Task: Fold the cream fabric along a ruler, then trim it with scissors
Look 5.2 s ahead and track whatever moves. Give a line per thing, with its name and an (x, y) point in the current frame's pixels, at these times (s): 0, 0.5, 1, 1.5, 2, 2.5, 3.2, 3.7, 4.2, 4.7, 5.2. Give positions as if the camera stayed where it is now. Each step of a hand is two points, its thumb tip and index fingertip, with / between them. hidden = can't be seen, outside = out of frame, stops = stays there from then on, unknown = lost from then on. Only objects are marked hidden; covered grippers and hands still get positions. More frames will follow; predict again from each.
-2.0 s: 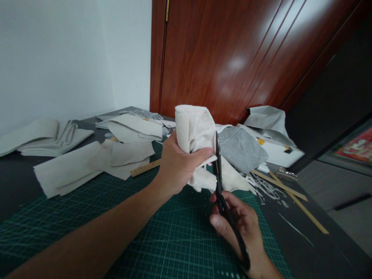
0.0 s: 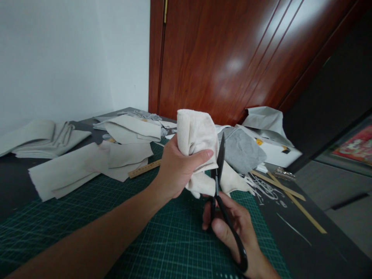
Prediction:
cream fabric piece: (197, 139) (202, 144) (206, 149) (206, 150) (205, 150) (204, 148) (199, 144) (197, 143) (203, 148) (200, 146) (199, 146)
left hand: (215, 155)/(204, 142) (219, 158)/(207, 146) (222, 168)/(214, 152) (223, 168)/(213, 152) (221, 167)/(212, 150) (223, 164)/(212, 150) (215, 152)/(208, 143) (212, 153)/(207, 144) (218, 155)/(209, 150) (216, 152)/(207, 149) (216, 152)/(206, 149)
right hand: (211, 226)/(203, 200) (210, 218)/(206, 210) (220, 228)/(208, 196) (218, 226)/(208, 197) (218, 223)/(211, 202) (214, 222)/(211, 202) (206, 222)/(210, 205) (207, 224)/(209, 209) (217, 227)/(208, 201) (214, 224)/(207, 207) (212, 222)/(210, 209)

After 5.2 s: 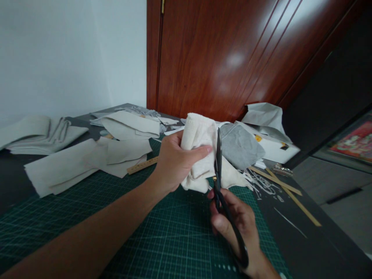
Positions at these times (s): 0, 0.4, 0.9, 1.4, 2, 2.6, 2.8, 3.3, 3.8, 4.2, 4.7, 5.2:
cream fabric piece: (198, 141) (198, 140) (198, 140) (197, 140) (197, 153) (182, 158) (181, 159) (184, 164) stops
black scissors: (218, 190) (218, 190) (218, 190) (218, 190) (218, 191) (211, 194) (209, 195) (209, 197) (209, 198) (210, 199) stops
left hand: (215, 148)/(205, 145) (214, 147)/(204, 144) (214, 148)/(204, 144) (214, 148)/(204, 143) (210, 133)/(206, 141) (198, 145)/(191, 135) (199, 150)/(191, 135) (204, 154)/(196, 137) (206, 158)/(200, 141) stops
right hand: (211, 216)/(209, 204) (208, 214)/(208, 205) (204, 214)/(208, 204) (202, 214)/(208, 205) (202, 211)/(207, 202) (194, 218)/(202, 205) (193, 221)/(200, 206) (201, 228)/(201, 204) (201, 225)/(200, 204) (201, 222)/(202, 207) (197, 221)/(202, 208) (195, 223)/(203, 209)

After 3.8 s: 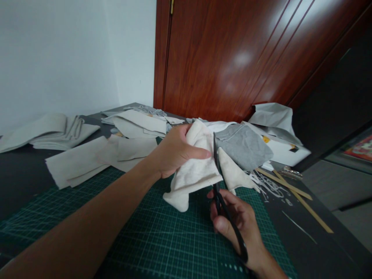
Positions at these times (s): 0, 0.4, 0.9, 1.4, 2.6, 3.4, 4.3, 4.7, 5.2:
cream fabric piece: (195, 165) (195, 165) (195, 166) (194, 165) (187, 159) (189, 159) (190, 164) stops
left hand: (215, 157)/(209, 140) (215, 156)/(208, 139) (215, 156)/(208, 139) (215, 157)/(208, 139) (205, 137)/(200, 140) (205, 136)/(199, 143) (205, 148)/(202, 146) (206, 145)/(200, 147) (205, 145)/(199, 146)
right hand: (210, 221)/(208, 201) (209, 219)/(209, 204) (206, 217)/(210, 205) (204, 220)/(211, 207) (205, 220)/(207, 207) (210, 228)/(206, 205) (208, 219)/(207, 206) (211, 222)/(208, 206) (213, 230)/(207, 207)

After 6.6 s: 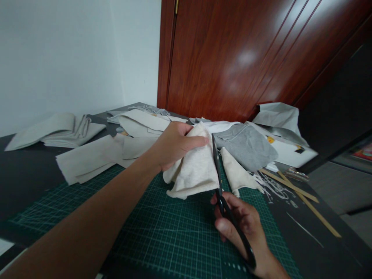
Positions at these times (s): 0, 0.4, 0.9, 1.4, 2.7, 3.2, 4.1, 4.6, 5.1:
cream fabric piece: (195, 163) (194, 161) (194, 161) (194, 162) (193, 162) (198, 157) (196, 170) (195, 172) (192, 172)
left hand: (210, 143)/(204, 146) (210, 143)/(204, 145) (211, 143)/(203, 145) (210, 143)/(203, 144) (210, 143)/(204, 144) (206, 137)/(206, 137) (212, 148)/(206, 137) (211, 151)/(208, 140) (210, 150)/(207, 137)
right hand: (214, 220)/(212, 208) (208, 220)/(211, 209) (209, 220)/(212, 209) (207, 220)/(212, 210) (204, 224)/(211, 210) (207, 217)/(214, 204) (209, 223)/(216, 218) (206, 224)/(216, 219) (204, 225)/(211, 210)

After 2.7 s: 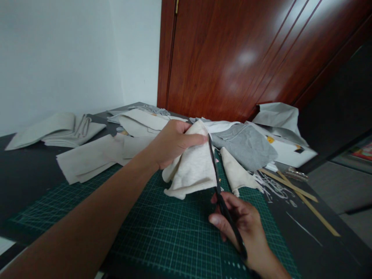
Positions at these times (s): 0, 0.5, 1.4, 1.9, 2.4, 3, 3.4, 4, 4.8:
cream fabric piece: (192, 161) (197, 156) (196, 169) (194, 171) (192, 172) stops
left hand: (209, 142)/(204, 143) (205, 137)/(205, 136) (211, 147)/(206, 136) (211, 150)/(207, 140) (209, 149)/(206, 136) (210, 152)/(206, 137) (209, 149)/(208, 140) (209, 150)/(202, 135) (209, 150)/(203, 135)
right hand: (203, 223)/(211, 209) (207, 216)/(213, 203) (209, 222)/(215, 217) (206, 222)/(215, 218) (203, 224)/(211, 209) (205, 220)/(211, 212) (206, 221)/(210, 212) (207, 222)/(210, 212) (207, 223)/(213, 216)

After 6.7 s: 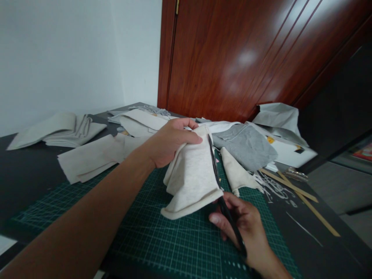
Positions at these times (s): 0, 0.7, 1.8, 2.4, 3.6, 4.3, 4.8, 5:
cream fabric piece: (191, 172) (193, 167) (188, 165) (186, 170) (184, 183) stops
left hand: (206, 144)/(200, 133) (206, 142)/(199, 127) (199, 123)/(199, 131) (209, 149)/(204, 130) (212, 163)/(210, 141) (211, 163)/(209, 140) (210, 155)/(208, 137) (209, 149)/(207, 134)
right hand: (204, 221)/(211, 214) (204, 220)/(210, 206) (203, 223)/(212, 205) (205, 225)/(210, 207) (216, 227)/(209, 202) (210, 225)/(210, 205) (210, 221)/(210, 208) (210, 220)/(212, 208)

